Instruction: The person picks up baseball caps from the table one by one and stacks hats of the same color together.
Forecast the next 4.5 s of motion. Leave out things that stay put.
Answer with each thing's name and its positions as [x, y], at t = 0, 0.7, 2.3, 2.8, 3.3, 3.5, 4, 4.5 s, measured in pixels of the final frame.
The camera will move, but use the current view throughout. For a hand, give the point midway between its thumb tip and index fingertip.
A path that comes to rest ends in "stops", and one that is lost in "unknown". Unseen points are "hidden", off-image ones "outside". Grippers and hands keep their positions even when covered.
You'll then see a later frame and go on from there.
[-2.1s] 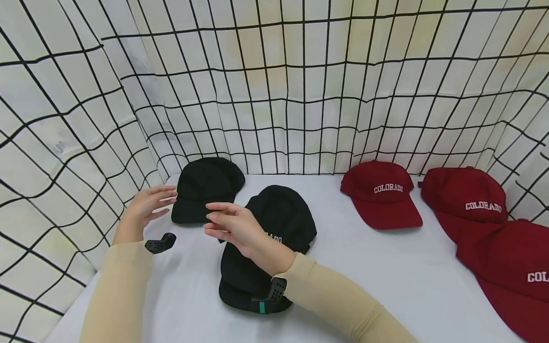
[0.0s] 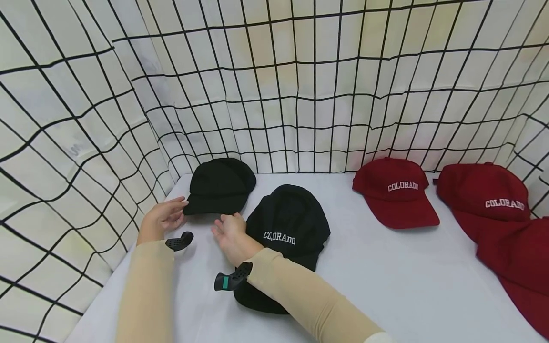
plain black baseball cap: [220, 187] [213, 185] [220, 164] [228, 163] [236, 161] [240, 161] [250, 159] [264, 164]
left hand: [179, 200] [172, 201] [176, 181] [182, 180] unknown
right hand: [219, 215] [218, 208] [236, 183] [246, 179] [254, 176] [259, 177] [270, 176] [284, 180]

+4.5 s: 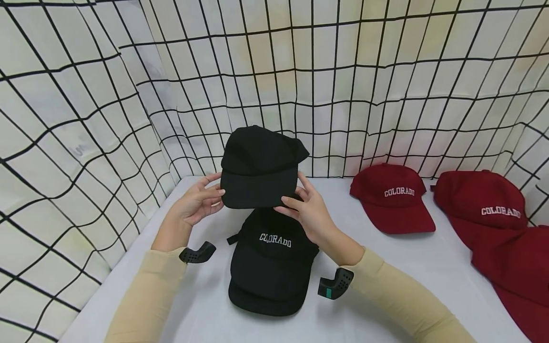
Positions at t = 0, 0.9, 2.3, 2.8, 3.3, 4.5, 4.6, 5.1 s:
plain black baseball cap: [261, 167] [274, 182] [288, 198] [288, 203] [285, 210] [283, 218] stops
left hand: [214, 182] [228, 191] [240, 200] [241, 201] [238, 209] [240, 212] [240, 212] [239, 217]
right hand: [280, 183] [296, 200] [312, 217] [312, 225] [309, 233] [307, 236] stops

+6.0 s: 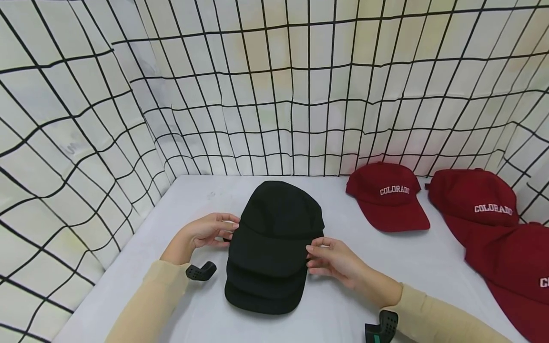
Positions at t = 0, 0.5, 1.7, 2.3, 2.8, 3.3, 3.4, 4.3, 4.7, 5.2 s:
left hand: [231, 225] [230, 229] [221, 243] [222, 242] [222, 242] [221, 239] [222, 235] [283, 200] [314, 194] [340, 197]
right hand: [297, 246] [297, 244] [294, 248] [294, 249] [294, 248] [298, 250] [301, 251] [356, 217] [379, 200] [403, 189]

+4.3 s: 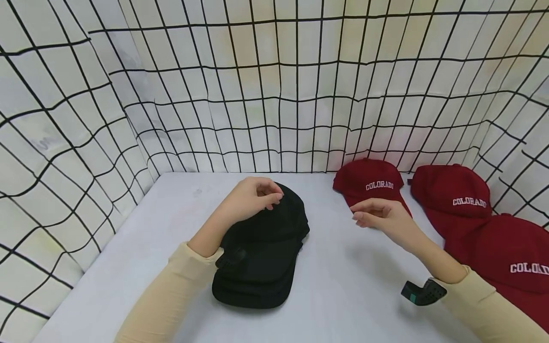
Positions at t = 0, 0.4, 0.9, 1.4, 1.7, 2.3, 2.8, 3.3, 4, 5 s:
left hand: [272, 197] [303, 190] [328, 193] [338, 195] [336, 194] [335, 197] [335, 198] [334, 198] [338, 195] [338, 200]
right hand: [343, 212] [366, 195] [388, 184] [391, 185] [391, 189] [388, 192] [386, 186] [387, 187] unknown

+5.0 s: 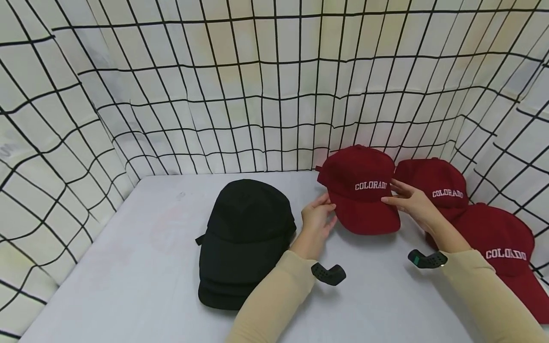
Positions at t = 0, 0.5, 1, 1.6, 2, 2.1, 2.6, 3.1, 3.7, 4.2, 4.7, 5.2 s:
red Colorado baseball cap: [360, 190] [360, 196] [357, 205] [352, 216] [349, 223] [348, 224] [345, 230] [344, 237] stops
left hand: [323, 198] [322, 206] [317, 213] [310, 222] [305, 227] [304, 227] [301, 234] [299, 238] [299, 242] [299, 240] [306, 230] [337, 223]
right hand: [376, 187] [375, 193] [373, 201] [370, 210] [367, 215] [366, 216] [364, 221] [364, 224] [366, 226] [368, 225] [374, 219] [398, 211]

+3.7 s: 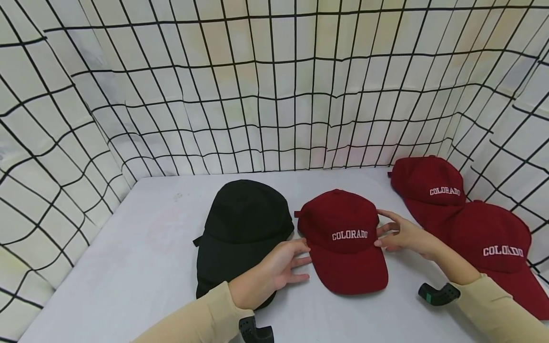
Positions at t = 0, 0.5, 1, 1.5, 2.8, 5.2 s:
left hand: [297, 242] [296, 240] [303, 230] [334, 223] [392, 224] [424, 246]
right hand: [364, 225] [366, 224] [372, 218] [395, 210] [501, 194] unknown

